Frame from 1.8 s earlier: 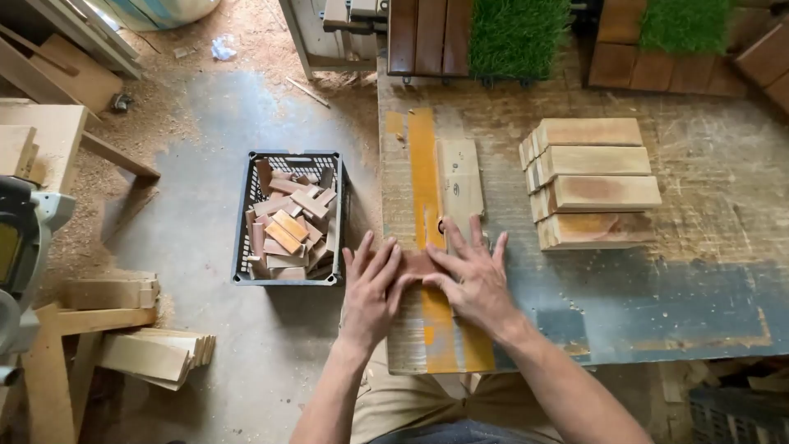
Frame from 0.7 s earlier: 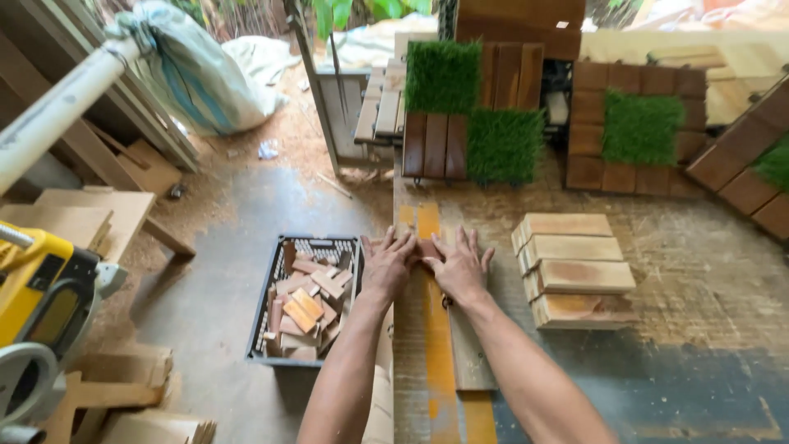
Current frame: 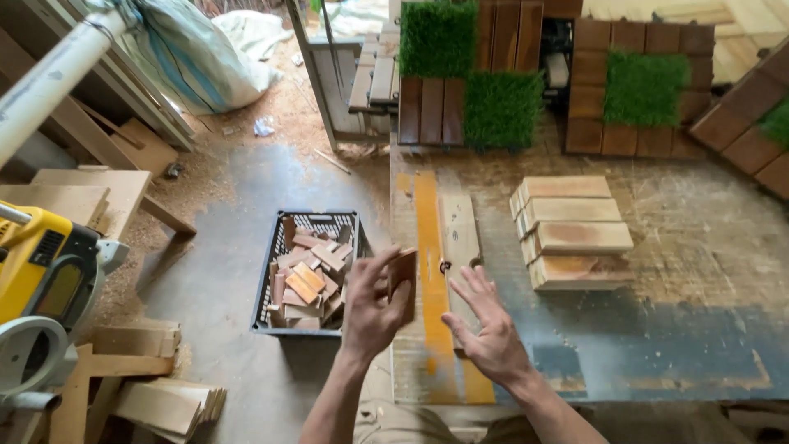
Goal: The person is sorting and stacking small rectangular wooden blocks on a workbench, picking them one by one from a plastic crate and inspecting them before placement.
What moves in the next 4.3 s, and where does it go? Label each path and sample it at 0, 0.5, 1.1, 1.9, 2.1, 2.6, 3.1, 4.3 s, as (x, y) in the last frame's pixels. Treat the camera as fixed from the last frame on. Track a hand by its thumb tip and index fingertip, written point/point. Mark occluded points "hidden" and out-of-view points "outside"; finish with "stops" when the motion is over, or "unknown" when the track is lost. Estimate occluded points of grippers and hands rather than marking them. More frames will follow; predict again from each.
reddish-brown wooden block: (402, 281) (411, 339) (424, 288) (422, 213) (429, 217) (408, 339) (367, 331) (318, 268)
left hand: (404, 283)/(397, 249) (394, 332)/(365, 337) (421, 291)/(417, 271) (414, 220)/(414, 203) (420, 224)/(424, 221) (353, 355)/(368, 336) (327, 370)/(326, 354) (579, 303)/(541, 255)
right hand: (445, 317)/(450, 277) (432, 348)/(429, 313) (427, 294)/(427, 265) (423, 219)/(426, 199) (434, 226)/(434, 202) (419, 315)/(417, 304) (386, 335)/(382, 316) (613, 288)/(637, 267)

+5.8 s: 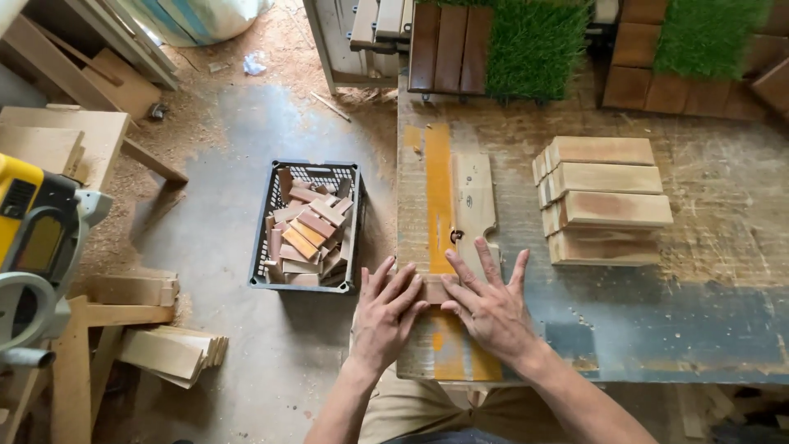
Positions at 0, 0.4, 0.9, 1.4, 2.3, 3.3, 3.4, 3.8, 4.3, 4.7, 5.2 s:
brown orange-stained wooden block: (434, 290) (430, 249) (430, 227) (428, 175) (405, 312) (435, 287) (434, 267) (433, 226) (426, 171) (432, 168) (430, 246)
left hand: (427, 303)/(422, 278) (426, 260)/(420, 236) (425, 237)/(419, 214) (424, 193)/(416, 166) (398, 320)/(368, 283) (430, 298)/(428, 273) (430, 279)/(429, 253) (425, 235)/(425, 211) (426, 178)/(425, 158) (425, 190)/(420, 163) (419, 251)/(441, 265)
right hand: (438, 307)/(443, 278) (436, 262)/(439, 239) (437, 236)/(438, 216) (443, 186)/(452, 163) (431, 359)/(438, 306) (432, 302)/(436, 267) (430, 281)/(434, 249) (430, 238)/(433, 208) (428, 179)/(430, 151) (452, 201)/(458, 165) (459, 262)/(475, 209)

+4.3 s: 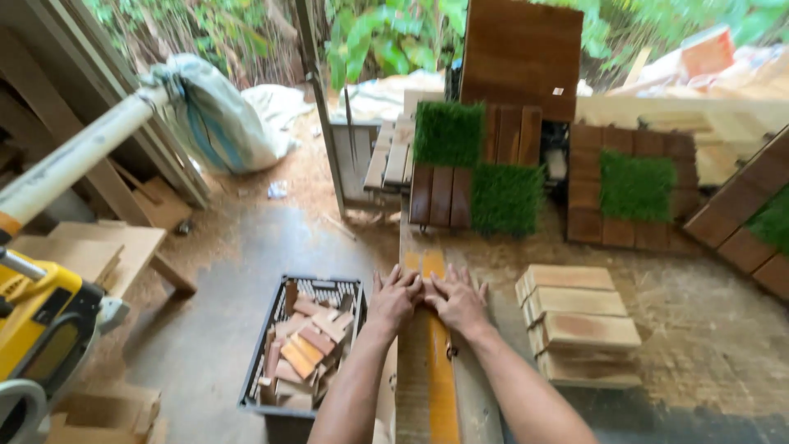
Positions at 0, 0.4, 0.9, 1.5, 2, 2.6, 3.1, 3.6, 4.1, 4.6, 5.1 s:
brown orange-stained wooden block: (425, 289) (429, 284) (430, 354) (339, 344) (283, 328) stops
tan-brown wooden block: (592, 365) (592, 365) (592, 365) (592, 365) (592, 365) (581, 404) (425, 417) (421, 419) (424, 358) (428, 324) (415, 323)
left hand: (424, 296)/(423, 278) (424, 307)/(419, 283) (419, 364)/(439, 379) (317, 365)/(330, 361) (476, 427)/(464, 400) (562, 434)/(547, 387) (408, 437)/(384, 403) (419, 436)/(406, 409) (423, 366)/(412, 348) (422, 333)/(412, 318) (424, 335)/(409, 329)
right hand: (427, 297)/(428, 273) (449, 318)/(452, 287) (455, 376)/(467, 327) (432, 423)/(422, 382) (650, 416)/(656, 390) (610, 437)/(633, 412) outside/(469, 394) (436, 437)/(436, 391) (435, 372)/(436, 338) (436, 337)/(433, 308) (444, 372)/(453, 330)

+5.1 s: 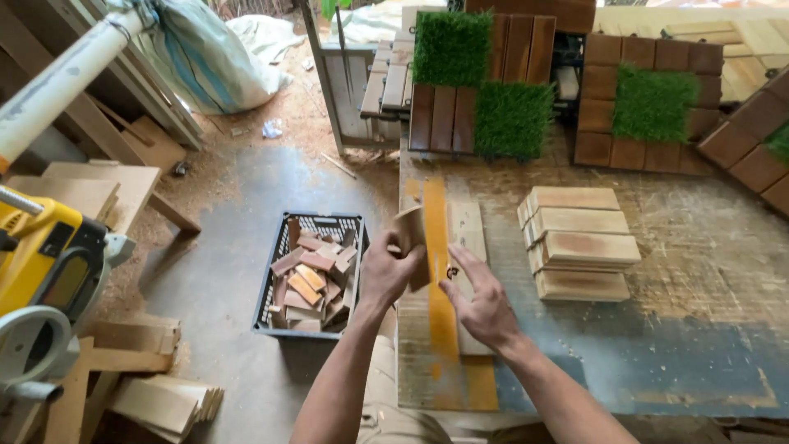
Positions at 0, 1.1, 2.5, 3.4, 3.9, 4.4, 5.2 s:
tan-brown wooden block: (413, 244) (427, 289) (392, 335) (380, 353) (290, 278) stops
left hand: (422, 251)/(406, 247) (425, 297)/(419, 275) (357, 321)/(381, 345) (344, 387)/(346, 375) (323, 326)/(327, 343) (395, 362)/(395, 348) (561, 325)/(538, 280)
right hand: (440, 282)/(449, 244) (430, 296)/(428, 271) (396, 315)/(383, 284) (380, 339)/(372, 306) (375, 354)/(369, 330) (459, 345)/(450, 331) (598, 314)/(620, 293)

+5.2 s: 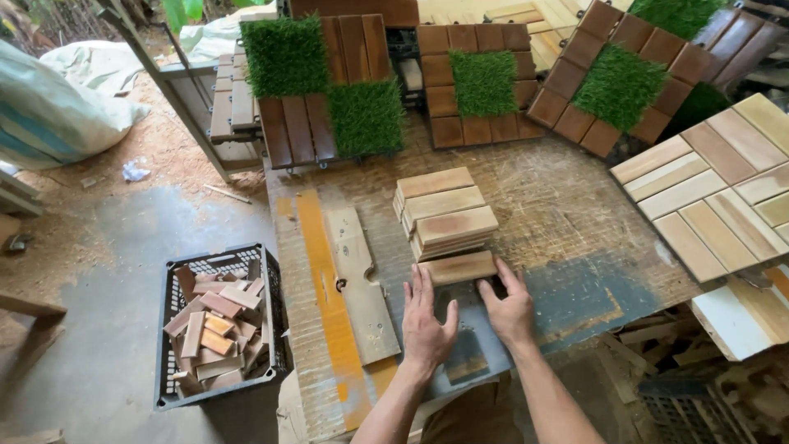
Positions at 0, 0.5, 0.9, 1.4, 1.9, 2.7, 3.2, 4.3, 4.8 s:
pale wooden block: (457, 268) (424, 298) (316, 355) (316, 350) (316, 293) (316, 249) (303, 311) (322, 329) (315, 290)
left hand: (454, 303)/(423, 268) (434, 341)/(391, 302) (290, 354)/(271, 339) (312, 357)/(273, 329) (320, 306)/(302, 282) (314, 258)/(306, 239) (305, 310)/(283, 293) (323, 344)/(313, 320) (316, 305)/(303, 282)
right hand: (483, 283)/(497, 258) (455, 313)/(460, 290) (344, 354)/(345, 340) (340, 365)/(329, 328) (328, 305)/(323, 280) (319, 258)/(317, 233) (319, 356)/(328, 285) (332, 345)/(328, 311) (323, 304)/(319, 274)

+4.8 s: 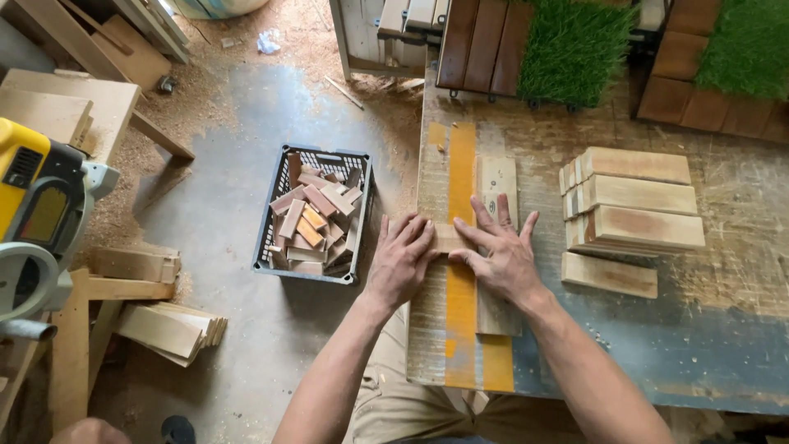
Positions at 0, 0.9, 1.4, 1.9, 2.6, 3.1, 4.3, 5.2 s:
pale wooden block: (445, 238) (450, 217) (451, 161) (418, 226) (409, 285) (381, 279) (305, 219) (305, 219)
left hand: (441, 253)/(434, 225) (443, 231)/(437, 205) (443, 177)/(437, 151) (407, 241)/(423, 265) (374, 319)/(374, 301) (314, 343)/(313, 312) (346, 304)/(358, 301) (589, 322)/(577, 271)
right hand: (450, 257)/(455, 223) (451, 236)/(455, 203) (455, 177)/(457, 149) (464, 261)/(477, 208) (434, 298)/(428, 270) (388, 320)/(391, 268) (382, 333)/(380, 334) (629, 313)/(660, 289)

